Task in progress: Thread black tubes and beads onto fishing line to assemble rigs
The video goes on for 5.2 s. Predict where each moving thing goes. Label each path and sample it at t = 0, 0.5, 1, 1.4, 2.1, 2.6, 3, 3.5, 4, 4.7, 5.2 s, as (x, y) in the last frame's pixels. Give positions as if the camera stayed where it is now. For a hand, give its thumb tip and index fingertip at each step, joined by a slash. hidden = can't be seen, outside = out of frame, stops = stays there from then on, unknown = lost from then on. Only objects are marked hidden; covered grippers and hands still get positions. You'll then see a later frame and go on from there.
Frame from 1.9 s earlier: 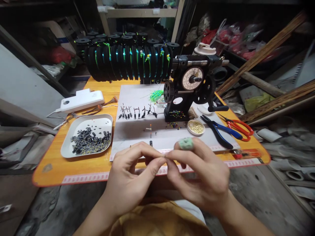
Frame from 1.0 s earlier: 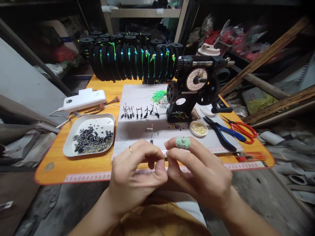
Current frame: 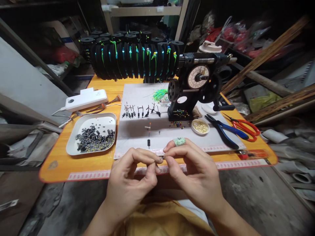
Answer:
fishing line rig with black tube and beads: (149, 142) (151, 139) (157, 141) (152, 143) (157, 135) (158, 131) (155, 132) (159, 132) (165, 131) stops
left hand: (154, 165)/(154, 169) (156, 163)/(163, 161) (163, 166)/(164, 170) (161, 166)/(162, 169) (160, 159)/(165, 158) (157, 149)/(160, 152) (153, 148)/(156, 153) stops
right hand: (167, 159)/(166, 161) (170, 159)/(169, 165) (165, 165)/(163, 171) (169, 167)/(165, 158) (174, 157)/(172, 159) (173, 150)/(171, 153) (170, 150)/(168, 153) (174, 149)/(172, 152) (179, 149)/(177, 151) stops

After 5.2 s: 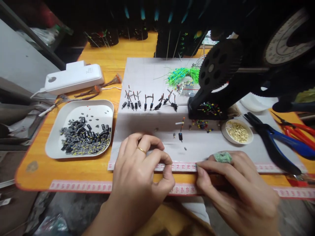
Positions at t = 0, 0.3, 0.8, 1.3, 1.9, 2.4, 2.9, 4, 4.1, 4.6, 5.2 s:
fishing line rig with black tube and beads: (181, 136) (182, 135) (205, 186) (217, 165) (194, 172) (201, 163) (205, 168) (189, 165) (191, 160) (202, 168) (181, 153)
left hand: (162, 160)/(166, 167) (164, 164)/(171, 169) (206, 232)/(222, 214) unknown
right hand: (201, 165)/(199, 167) (207, 171)/(205, 173) unknown

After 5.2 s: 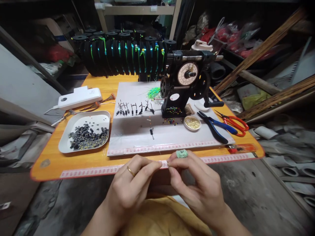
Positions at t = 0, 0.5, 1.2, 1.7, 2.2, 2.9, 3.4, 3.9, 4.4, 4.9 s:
red-handled scissors: (234, 123) (234, 123) (234, 123) (234, 123) (234, 123) (234, 123) (240, 123) (261, 170) (211, 225) (237, 226)
fishing line rig with black tube and beads: (151, 132) (153, 123) (156, 123) (154, 122) (160, 135) (165, 139) (164, 140) (163, 139) (161, 142) (159, 140)
left hand: (150, 170)/(164, 166) (146, 145)/(149, 147) (145, 145)/(147, 149) (146, 147)/(150, 149) (172, 174)/(182, 163) (183, 162)/(183, 162) (179, 160)/(185, 166) (175, 161)/(183, 167) (173, 168)/(184, 172) (171, 163)/(181, 170)
right hand: (173, 168)/(170, 171) (173, 146)/(170, 148) (172, 147)/(170, 147) (173, 147)/(169, 147) (182, 174)/(179, 178) (245, 136)/(236, 133) (235, 123)/(238, 121) (243, 164)/(240, 147) (188, 229)/(179, 224) outside/(201, 208)

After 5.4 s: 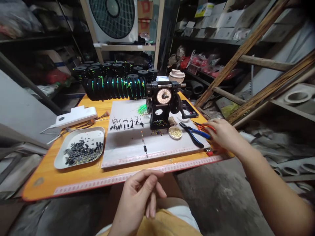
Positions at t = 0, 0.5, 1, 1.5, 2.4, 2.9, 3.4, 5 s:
fishing line rig with black tube and beads: (145, 149) (138, 142) (143, 135) (140, 135) (121, 149) (127, 143) (132, 137) (130, 141)
small black stopper bead: hidden hidden hidden hidden hidden hidden (92, 143) (123, 175)
left hand: (159, 173)/(162, 177) (146, 157)/(145, 147) (153, 188)/(159, 200) (133, 108)/(131, 105) (114, 185)/(126, 195) (70, 139)/(78, 139) (91, 144)/(90, 146) (123, 171)/(119, 171)
right hand: (200, 125)/(200, 123) (132, 147)/(135, 153) (140, 138)/(144, 149) (138, 140)/(140, 152) (111, 204)/(95, 195) unknown

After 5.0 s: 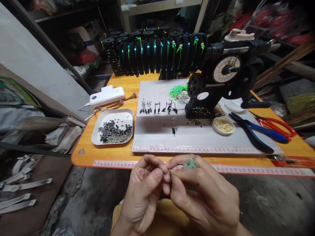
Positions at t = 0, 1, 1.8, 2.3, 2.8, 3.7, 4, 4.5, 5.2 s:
fishing line rig with black tube and beads: (173, 130) (185, 125) (177, 127) (173, 128) (174, 130) (174, 129) (179, 128) (179, 128) (182, 135)
tiny brass swivel: hidden hidden hidden (205, 176) (203, 176) (199, 175) (197, 180) (195, 191) (195, 179)
left hand: (168, 168)/(158, 164) (188, 196)/(196, 203) unknown
right hand: (175, 175)/(172, 185) (204, 142)/(197, 141) (229, 120)/(222, 123) (215, 179)/(211, 182) (204, 176)/(209, 192) (200, 180)/(204, 178) (196, 184)/(201, 186) (196, 190)/(191, 187) (235, 218)/(232, 228)

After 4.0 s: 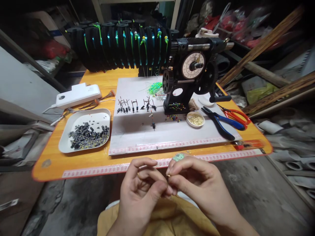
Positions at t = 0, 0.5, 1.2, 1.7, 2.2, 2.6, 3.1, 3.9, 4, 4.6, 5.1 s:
fishing line rig with black tube and beads: (154, 126) (152, 126) (155, 133) (154, 132) (151, 134) (153, 125) (158, 128) (163, 127) (164, 129) (146, 131) (145, 126)
tiny brass swivel: (168, 176) (167, 187) (167, 176) (167, 168) (165, 166) (163, 155) hidden hidden hidden hidden hidden
left hand: (165, 179)/(154, 166) (164, 190)/(155, 180) (160, 178)/(167, 181) (163, 168)/(159, 160) (164, 169)/(159, 158) (166, 162)/(177, 160) (154, 153)/(158, 145) (180, 144)/(193, 134) (176, 146)/(188, 142) (154, 146)/(162, 153) (152, 139)/(158, 144)
right hand: (167, 181)/(172, 182) (168, 185)/(163, 184) (195, 209)/(194, 219) (170, 165)/(175, 161) (169, 163)/(175, 161) (167, 156)/(167, 154) (179, 156)/(176, 162) (204, 146)/(205, 150) (202, 146)/(202, 149) (181, 151)/(169, 145) (182, 144)/(183, 152)

